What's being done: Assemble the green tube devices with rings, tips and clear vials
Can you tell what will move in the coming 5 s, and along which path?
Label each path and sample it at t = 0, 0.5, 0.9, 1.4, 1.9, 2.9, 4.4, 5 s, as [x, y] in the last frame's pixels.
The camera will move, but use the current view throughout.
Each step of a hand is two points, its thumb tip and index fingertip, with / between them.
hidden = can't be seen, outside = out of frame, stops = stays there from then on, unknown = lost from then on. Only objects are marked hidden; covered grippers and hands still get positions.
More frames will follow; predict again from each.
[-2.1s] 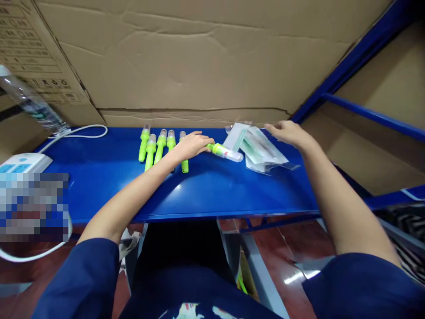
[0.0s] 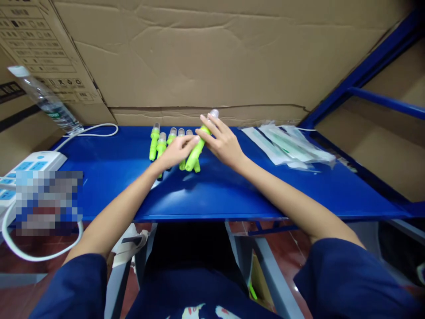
green tube body: [197, 149] [216, 140] [214, 142] [238, 119] [210, 122] [210, 132] [216, 120] [209, 130]
green tube body: [197, 165] [197, 165] [230, 168] [234, 167] stops
green tube body: [188, 147] [188, 147] [222, 160] stops
green tube body: [171, 140] [179, 153] [212, 159] [217, 155] stops
green tube with clear cap: [161, 149] [170, 163] [205, 166] [210, 161] stops
green tube with clear cap: [154, 142] [162, 134] [191, 138] [198, 149] stops
clear vial cap: [213, 115] [211, 122] [210, 126] [208, 130] [183, 129] [180, 134] [157, 119] [160, 123]
clear vial cap: [173, 131] [179, 131] [207, 132] stops
left hand: [204, 136]/[200, 146] [187, 145]/[179, 131] [217, 150]/[210, 133] [209, 137]/[209, 127] [193, 134]/[188, 128] [190, 137]/[186, 134] [165, 127]/[154, 108] [201, 137]/[199, 126]
right hand: [202, 140]/[189, 133] [211, 141]/[205, 129] [218, 143]/[207, 133] [222, 121]/[215, 114] [223, 105]/[227, 119] [213, 133]/[218, 128] [221, 123]/[221, 118] [213, 129]/[215, 127]

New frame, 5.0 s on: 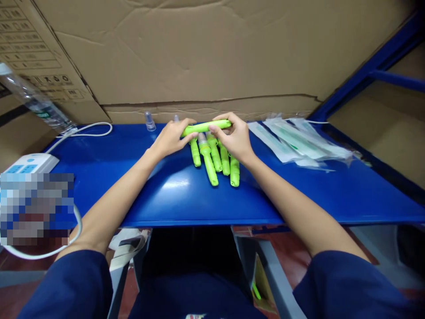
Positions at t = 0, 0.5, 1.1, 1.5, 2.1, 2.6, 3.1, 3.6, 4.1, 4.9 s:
green tube body: [206, 127] [208, 133] [212, 126] [209, 139] [221, 139] [247, 110] [213, 127] [200, 127] [241, 113] [225, 124]
yellow rubber ring: hidden [194, 135] [195, 125] [205, 141] [214, 140] [227, 110] [191, 128] [179, 123] [172, 133] [166, 137]
left hand: [198, 135]/[196, 123] [203, 136]/[202, 140] [200, 129]/[194, 122] [202, 131]/[191, 141] [210, 132]/[196, 141] [196, 124]/[190, 134] [203, 136]/[195, 120] [187, 126]/[179, 115] [175, 130]/[173, 129] [169, 132]/[171, 129]
right hand: [209, 126]/[213, 123] [219, 124]/[219, 127] [222, 120]/[221, 120] [220, 122]/[220, 127] [221, 121]/[227, 127] [250, 94]/[252, 108] [214, 119]/[219, 122] [206, 124]/[212, 131] [235, 110]/[251, 107] [230, 141]/[240, 149]

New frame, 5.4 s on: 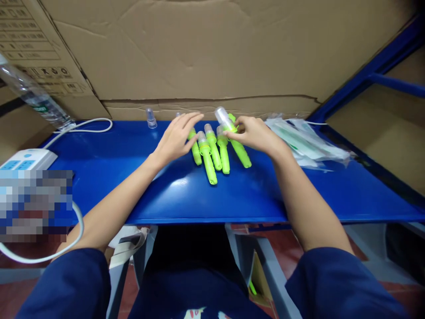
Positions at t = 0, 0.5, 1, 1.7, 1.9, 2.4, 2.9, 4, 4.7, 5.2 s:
green tube body: [238, 146] [209, 129] [206, 124] [226, 112] [226, 111] [225, 112] [221, 114] [210, 129] [194, 129] [196, 123]
clear vial cap: [222, 116] [184, 129] [177, 132] [163, 124] [161, 125] [166, 114] [151, 100] [146, 113] stops
yellow rubber ring: hidden hidden hidden hidden hidden hidden hidden [192, 137] [176, 122] [172, 119]
left hand: [199, 135]/[204, 118] [193, 135]/[187, 122] [187, 129]/[180, 140] [165, 122]/[165, 120] [164, 127]/[162, 122] [170, 119]/[168, 109] [155, 100]/[145, 93] [195, 142]/[193, 144] [174, 125]/[171, 129] [170, 119]/[170, 125]
right hand: [223, 135]/[230, 135] [221, 119]/[231, 137] [218, 115]/[221, 122] [237, 101]/[240, 102] [236, 100]/[239, 102] [233, 105]/[234, 106] [229, 107]/[229, 107] [223, 117]/[220, 120] [199, 135]/[207, 130] [206, 125]/[216, 122]

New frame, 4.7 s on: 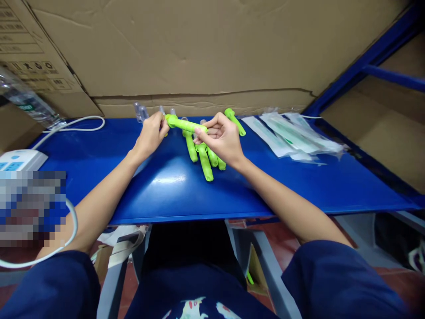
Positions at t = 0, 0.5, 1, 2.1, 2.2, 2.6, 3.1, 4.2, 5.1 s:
green tube body: [187, 126] [189, 120] [199, 125] [198, 128] [197, 123] [189, 127] [181, 134] [185, 140] [237, 114]
yellow rubber ring: [169, 119] [166, 116] [177, 125] [175, 129] [173, 123] [166, 124] [157, 121] hidden [161, 126]
left hand: [168, 122]/[165, 126] [164, 116]/[164, 122] [177, 125]/[175, 111] [185, 139]/[177, 126] [185, 137]/[178, 117] [162, 119]/[165, 124] [146, 109]/[158, 128] [168, 118]/[167, 130] [165, 127]/[166, 124]
right hand: [192, 131]/[201, 126] [200, 122]/[211, 118] [213, 122]/[218, 123] [209, 122]/[218, 124] [208, 121]/[217, 125] [200, 124]/[209, 130] [189, 143]/[190, 140] [184, 146]/[189, 150] [239, 120]/[244, 119]

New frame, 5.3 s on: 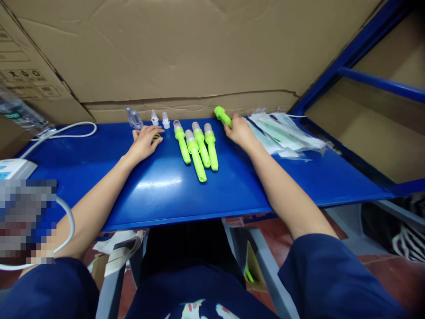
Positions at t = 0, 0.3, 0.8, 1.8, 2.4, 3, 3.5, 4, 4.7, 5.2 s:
green tube body: [224, 117] [217, 123] [219, 127] stops
green tube body: [212, 152] [212, 152] [214, 148] [182, 134] [194, 120] [207, 113] [205, 118] [202, 120] [194, 128] [191, 131]
clear vial cap: [208, 128] [208, 128] [206, 128] [171, 141] [167, 135] [152, 117] [153, 106] [139, 121] [132, 125] [132, 125]
small white tip: hidden hidden hidden hidden [171, 134] [161, 122] [162, 118] stops
left hand: [161, 139]/[165, 134] [152, 129]/[152, 126] [156, 131]/[159, 133] [177, 135]/[170, 144] [171, 130]/[169, 136] [161, 123]/[154, 114] [161, 112]/[157, 102] [148, 123]/[138, 116] [187, 136]/[181, 138] [177, 139]/[180, 129]
right hand: [226, 125]/[230, 121] [223, 129]/[228, 121] [209, 143]/[213, 142] [193, 137]/[193, 130] [209, 110]/[211, 108] [216, 103]/[216, 94] [208, 108]/[209, 99] [206, 110]/[208, 100] [202, 112]/[202, 114] [198, 117]/[200, 119]

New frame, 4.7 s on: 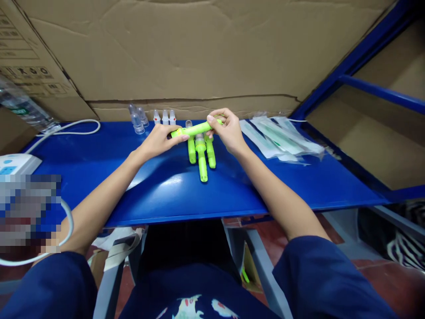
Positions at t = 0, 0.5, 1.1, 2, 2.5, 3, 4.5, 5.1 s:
green tube body: [197, 129] [193, 134] [179, 141] [219, 120] [208, 126] [214, 131] stops
green tube body: [211, 152] [211, 152] [211, 152] [211, 152] [211, 152] [217, 151] [196, 130] [210, 114]
clear vial cap: [203, 128] [203, 128] [203, 128] [203, 128] [203, 128] [200, 131] [166, 136] [152, 120]
small white tip: hidden hidden hidden hidden hidden hidden [170, 133] [160, 124]
yellow rubber ring: [179, 134] [176, 135] [167, 130] [159, 138] stops
left hand: [189, 137]/[183, 139] [179, 139]/[182, 130] [165, 134]/[164, 136] [158, 136]/[153, 140] [152, 135]/[152, 134] [170, 141]/[173, 135] [175, 139]/[167, 136] [160, 123]/[153, 119]
right hand: [205, 114]/[204, 116] [200, 119]/[202, 120] [182, 142]/[184, 140] [224, 119]/[225, 119] [211, 134]/[215, 133] [201, 140]/[210, 142] [204, 115]/[203, 123] [216, 110]/[216, 108]

